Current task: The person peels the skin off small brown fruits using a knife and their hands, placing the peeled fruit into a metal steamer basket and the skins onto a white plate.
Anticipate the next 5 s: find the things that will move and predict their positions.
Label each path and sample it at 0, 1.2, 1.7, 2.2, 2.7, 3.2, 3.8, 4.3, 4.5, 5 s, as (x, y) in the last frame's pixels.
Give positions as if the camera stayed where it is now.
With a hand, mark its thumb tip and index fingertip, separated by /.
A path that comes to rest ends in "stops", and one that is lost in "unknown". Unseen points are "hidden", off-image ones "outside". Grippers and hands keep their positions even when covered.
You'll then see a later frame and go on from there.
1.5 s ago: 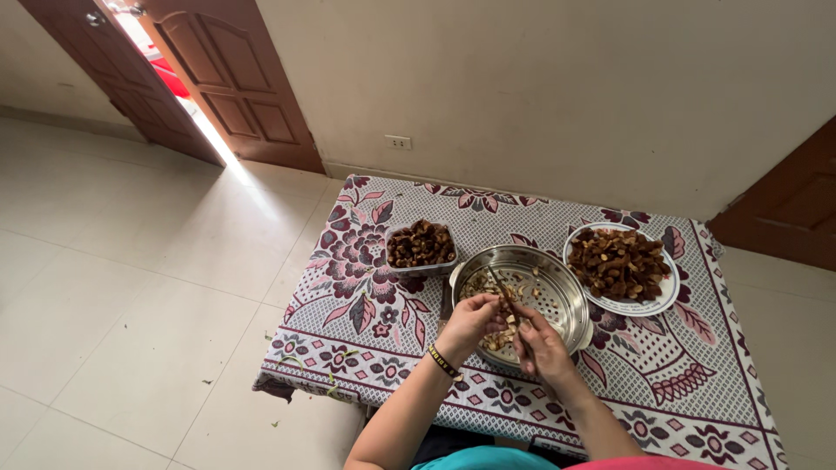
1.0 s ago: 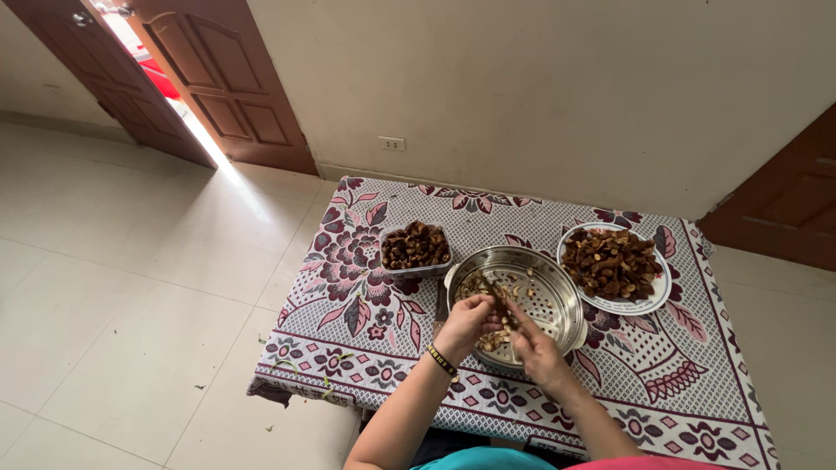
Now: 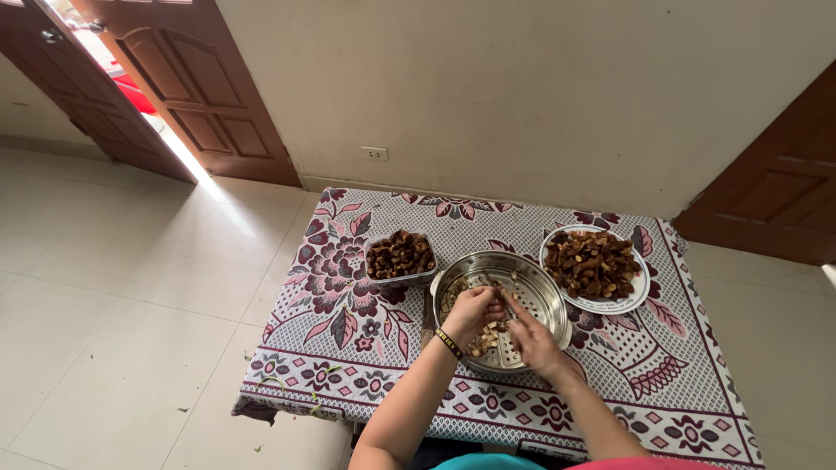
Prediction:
dark-bladed kitchen knife: (512, 317) (508, 304) (522, 308) (534, 299) (514, 313) (513, 313) (506, 302) (522, 307) (535, 297) (512, 315)
right hand: (512, 322)/(509, 295) (508, 316)/(506, 294) (527, 302)/(510, 293) (536, 304)/(532, 283) (516, 314)/(510, 293) (514, 316)/(510, 290) (509, 311)/(505, 296) (528, 300)/(510, 293) (539, 294)/(525, 278) (519, 315)/(511, 287)

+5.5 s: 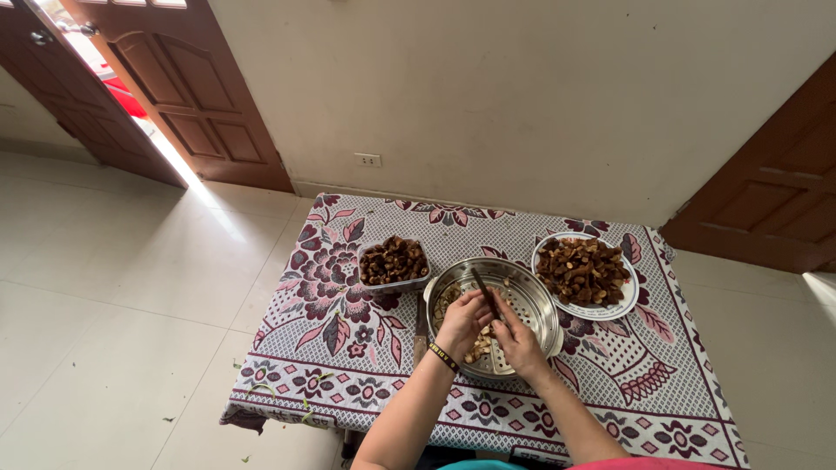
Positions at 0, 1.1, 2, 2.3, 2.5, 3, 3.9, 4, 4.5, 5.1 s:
dark-bladed kitchen knife: (495, 311) (504, 311) (491, 299) (515, 316) (487, 305) (487, 306) (500, 316) (486, 308) (490, 300) (513, 318)
right hand: (496, 324)/(495, 292) (507, 303)/(493, 293) (490, 308)/(487, 288) (513, 303)/(517, 280) (490, 317)/(488, 291) (483, 314)/(487, 289) (499, 313)/(498, 288) (486, 319)/(487, 287) (490, 305)/(492, 292) (509, 310)/(511, 287)

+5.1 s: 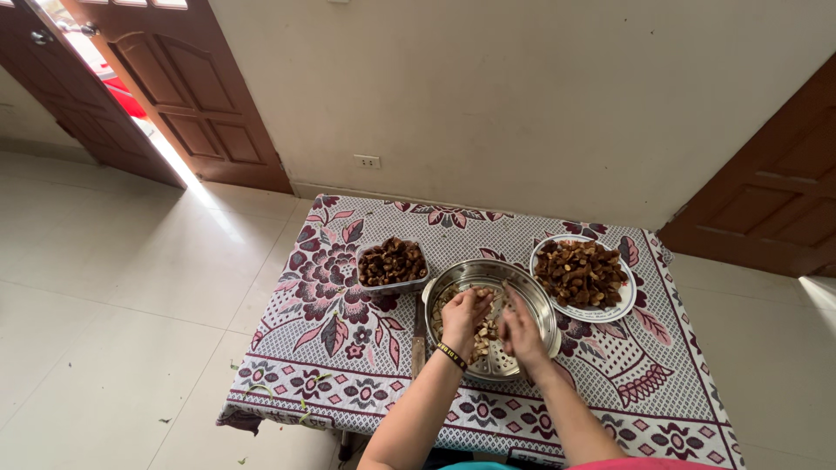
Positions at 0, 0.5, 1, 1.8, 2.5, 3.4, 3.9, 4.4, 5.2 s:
dark-bladed kitchen knife: (511, 320) (497, 317) (493, 317) (497, 313) (486, 310) (485, 310) (487, 308) (493, 316) (505, 317)
left hand: (470, 289)/(481, 292) (473, 290)/(481, 293) (474, 290)/(484, 293) (483, 294)/(497, 291) (476, 293)/(492, 290) (469, 292)/(488, 291) (477, 294)/(494, 294) (483, 302)/(489, 306) (482, 299)/(481, 300)
right hand: (507, 312)/(509, 289) (500, 315)/(488, 294) (496, 317)/(486, 295) (500, 310)/(491, 296) (485, 320)/(487, 297) (488, 322)/(485, 294) (485, 315)/(484, 299) (492, 313)/(484, 307) (513, 311)/(488, 308)

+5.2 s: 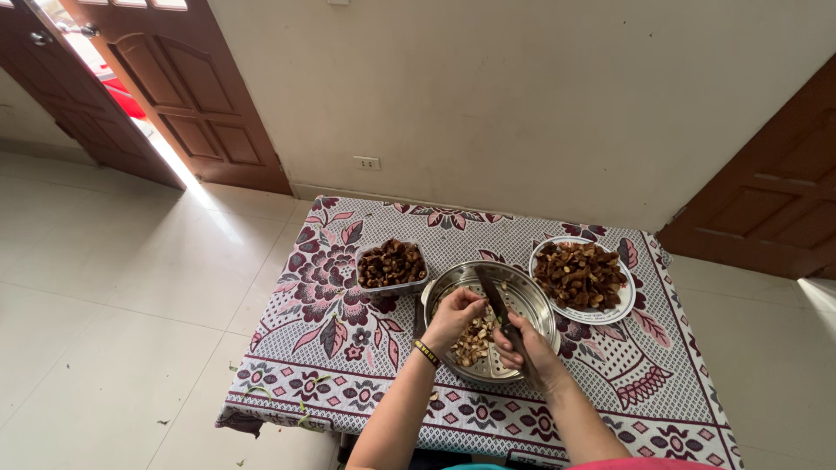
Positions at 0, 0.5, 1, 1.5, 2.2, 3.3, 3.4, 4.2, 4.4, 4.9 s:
dark-bladed kitchen knife: (504, 320) (505, 322) (503, 314) (514, 313) (502, 322) (508, 317) (509, 314) (518, 313) (525, 315) (510, 320)
right hand: (512, 313)/(487, 310) (512, 315)/(486, 312) (506, 312)/(494, 301) (524, 305)/(511, 309) (502, 319)/(497, 291) (517, 307)/(495, 302) (518, 306)/(497, 300) (527, 305)/(513, 296) (531, 307)/(517, 296) (519, 313)/(502, 320)

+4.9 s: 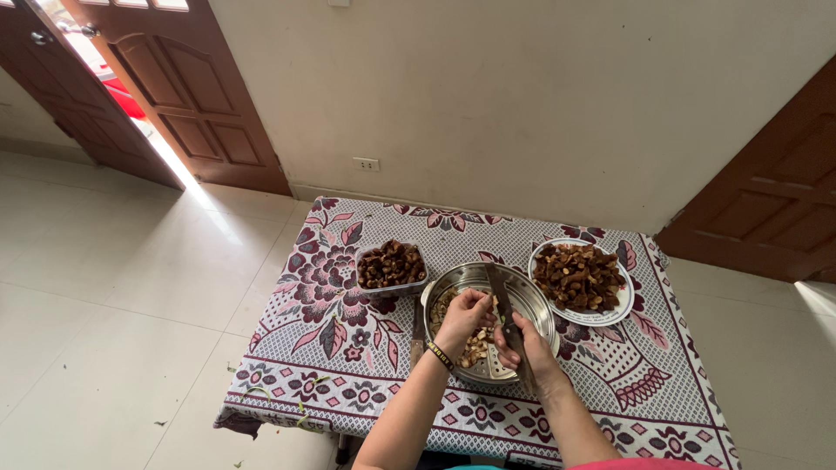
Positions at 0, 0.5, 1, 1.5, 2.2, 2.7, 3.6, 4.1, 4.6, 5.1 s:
dark-bladed kitchen knife: (508, 321) (511, 320) (506, 314) (518, 312) (497, 318) (511, 322) (506, 333) (485, 322) (480, 315) (483, 310)
small brown fruit: hidden hidden hidden hidden hidden hidden hidden (418, 283) (473, 306) (475, 305)
left hand: (488, 298)/(488, 303) (493, 296)/(491, 300) (492, 298)/(491, 302) (479, 296)/(481, 301) (484, 301)/(480, 304) (482, 307)/(473, 309) (378, 266)/(377, 258) (414, 284)/(427, 285) (469, 300)/(472, 298) (477, 302)/(481, 303)
right hand: (517, 314)/(500, 321) (519, 311)/(500, 317) (513, 311)/(498, 301) (523, 307)/(516, 291) (501, 313)/(488, 307) (514, 311)/(506, 311) (508, 330)/(503, 316) (490, 324)/(476, 308) (485, 329)/(480, 304) (481, 326)/(488, 297)

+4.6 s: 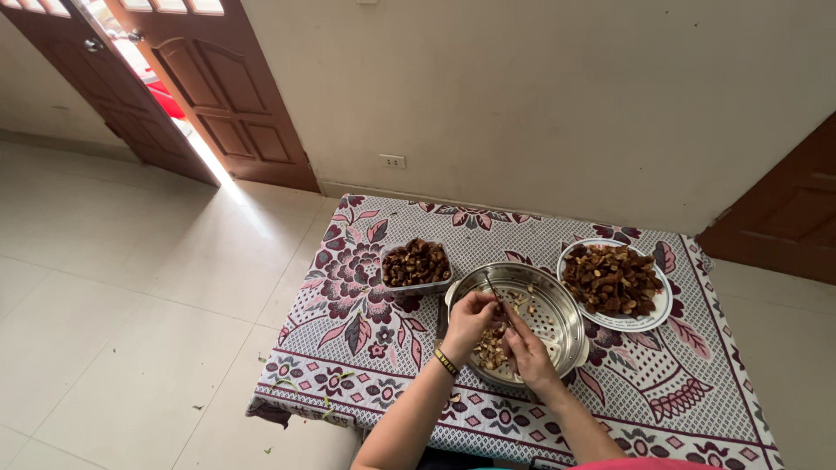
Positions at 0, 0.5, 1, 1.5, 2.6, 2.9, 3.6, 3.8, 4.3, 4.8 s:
dark-bladed kitchen knife: (504, 317) (507, 313) (538, 325) (510, 305) (532, 319) (506, 309) (504, 308) (507, 307) (529, 327) (518, 338)
left hand: (493, 302)/(497, 299) (502, 303)/(506, 304) (496, 300)/(504, 299) (504, 299)/(511, 302) (494, 294)/(502, 298) (497, 296)/(507, 299) (495, 294)/(506, 300) (498, 298)/(508, 302) (499, 311)/(494, 312) (430, 264)/(433, 256)
right hand: (509, 331)/(505, 305) (505, 329)/(513, 300) (539, 317)/(540, 291) (512, 320)/(510, 302) (534, 313)/(531, 295) (509, 328)/(509, 297) (512, 324)/(513, 296) (508, 324)/(509, 300) (534, 319)/(523, 308) (523, 338)/(519, 322)

